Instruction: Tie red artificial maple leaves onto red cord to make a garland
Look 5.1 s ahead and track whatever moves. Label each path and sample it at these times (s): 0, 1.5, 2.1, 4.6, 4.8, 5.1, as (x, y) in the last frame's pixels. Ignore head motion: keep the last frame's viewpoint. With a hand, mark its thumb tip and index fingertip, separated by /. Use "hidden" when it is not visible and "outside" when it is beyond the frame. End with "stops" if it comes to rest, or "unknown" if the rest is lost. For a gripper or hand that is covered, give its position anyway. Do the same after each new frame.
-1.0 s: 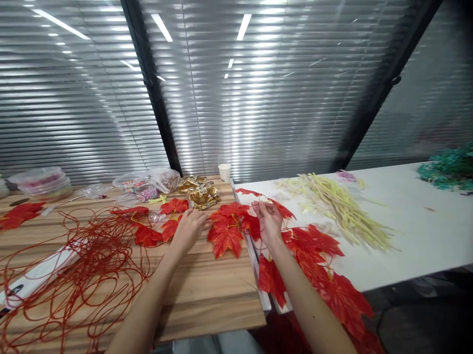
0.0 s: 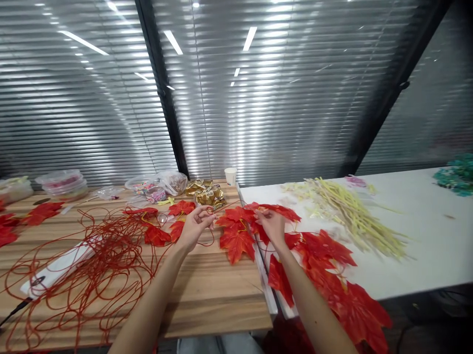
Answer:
red maple leaf sprig with yellow stem: (179, 218) (179, 218) (179, 218) (188, 221) (185, 220) (178, 221)
left hand: (216, 217)/(213, 210) (212, 219)/(208, 221) (203, 215)/(199, 216) (188, 217)/(184, 217) (192, 225)/(187, 222) (186, 225)/(183, 219)
right hand: (257, 211)/(261, 217) (249, 214)/(245, 216) (266, 206)/(263, 213) (281, 206)/(272, 210) (277, 206)/(270, 206) (268, 207)/(261, 207)

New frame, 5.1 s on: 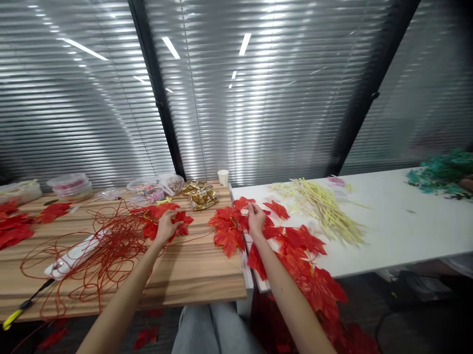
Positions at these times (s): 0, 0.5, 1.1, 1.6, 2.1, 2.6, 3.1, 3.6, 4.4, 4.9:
red maple leaf garland: (288, 254) (292, 253) (287, 247) (286, 242) (281, 238) stops
red maple leaf sprig with yellow stem: (174, 216) (197, 209) (204, 204) (205, 208) (204, 205) (213, 206) stops
left hand: (182, 221)/(180, 216) (197, 209)/(199, 205) (206, 210)/(202, 203) (204, 211)/(201, 209) unknown
right hand: (251, 204)/(247, 205) (236, 207)/(234, 209) (224, 216)/(221, 216) (226, 217)/(221, 215) (225, 216)/(220, 215) (226, 218)/(220, 215) (226, 220)/(220, 217) stops

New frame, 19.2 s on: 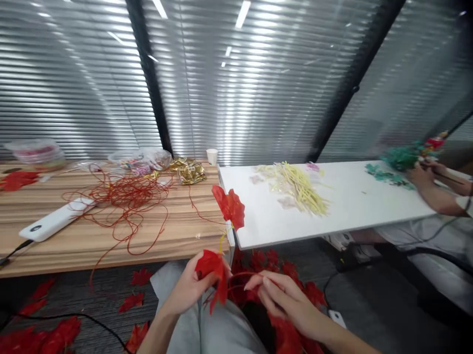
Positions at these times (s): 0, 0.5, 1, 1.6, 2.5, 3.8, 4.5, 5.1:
red maple leaf sprig with yellow stem: (221, 241) (187, 174) (202, 191) (180, 177) (199, 189) (202, 191) stops
tangled red cord: (129, 195) (124, 198) stops
left hand: (221, 271)/(221, 263) (191, 185)/(193, 186) (203, 187)/(202, 189) (176, 173)/(176, 175) (203, 187)/(205, 188) (209, 191)/(212, 193) stops
right hand: (262, 278)/(245, 290) (240, 179)/(223, 191) (235, 167)/(229, 176) (266, 175)/(261, 179) (219, 184)/(214, 188) (219, 184)/(216, 186) (234, 178)/(234, 180) (237, 177)/(237, 180)

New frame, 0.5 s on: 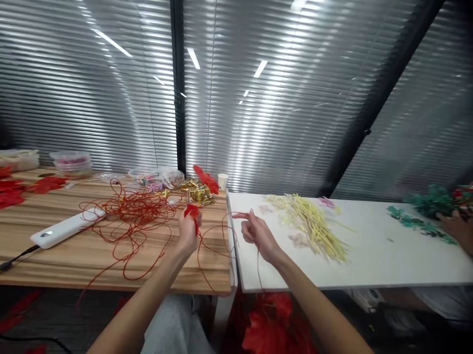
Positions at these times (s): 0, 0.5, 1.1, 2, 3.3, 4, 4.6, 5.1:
red maple leaf sprig with yellow stem: (200, 197) (211, 215) (191, 198) (208, 213) (211, 215) stops
left hand: (201, 208)/(203, 210) (213, 211)/(210, 213) (188, 194)/(188, 196) (212, 211)/(214, 212) (218, 216)/(220, 218) stops
right hand: (252, 209)/(232, 218) (246, 194)/(239, 202) (278, 205)/(272, 209) (228, 209)/(223, 213) (228, 210)/(225, 211) (244, 205)/(243, 207) stops

